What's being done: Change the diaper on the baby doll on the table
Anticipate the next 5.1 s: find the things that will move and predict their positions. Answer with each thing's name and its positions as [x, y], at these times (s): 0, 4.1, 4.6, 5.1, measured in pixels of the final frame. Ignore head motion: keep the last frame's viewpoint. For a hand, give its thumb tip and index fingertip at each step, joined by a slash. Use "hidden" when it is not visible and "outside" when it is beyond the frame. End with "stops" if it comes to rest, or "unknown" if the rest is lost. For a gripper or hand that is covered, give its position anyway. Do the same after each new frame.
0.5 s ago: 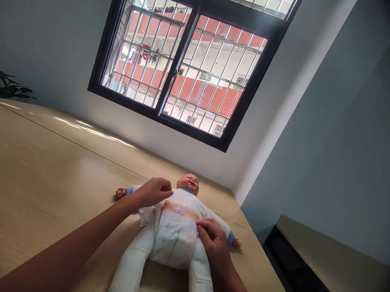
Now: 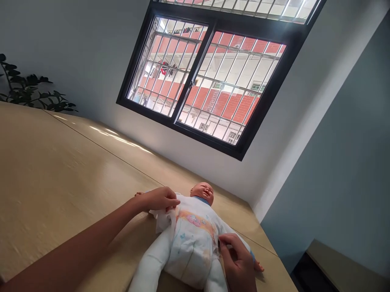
white printed diaper: [191, 245] [182, 241] [180, 242] [183, 243]
left hand: [181, 202]/[170, 211] [157, 204]/[160, 202] unknown
right hand: [221, 239]/[217, 242] [182, 220]/[181, 210] [183, 218]/[182, 212] [173, 220]/[168, 214]

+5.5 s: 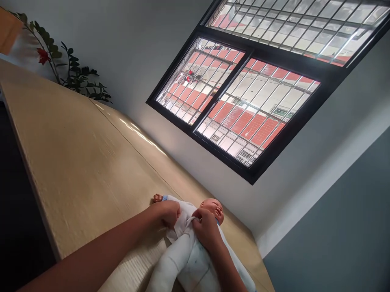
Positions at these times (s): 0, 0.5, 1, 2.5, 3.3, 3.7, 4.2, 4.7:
white printed diaper: [196, 256] [202, 251] [202, 254] [199, 254] [196, 267] [199, 268] [202, 267] [203, 270]
right hand: [196, 221]/[191, 220] [202, 214]/[199, 216] [200, 218]/[197, 218] [198, 221]/[195, 217] [187, 228]/[181, 238] [188, 230]/[183, 239] [202, 225]/[199, 230] [210, 236]/[207, 228]

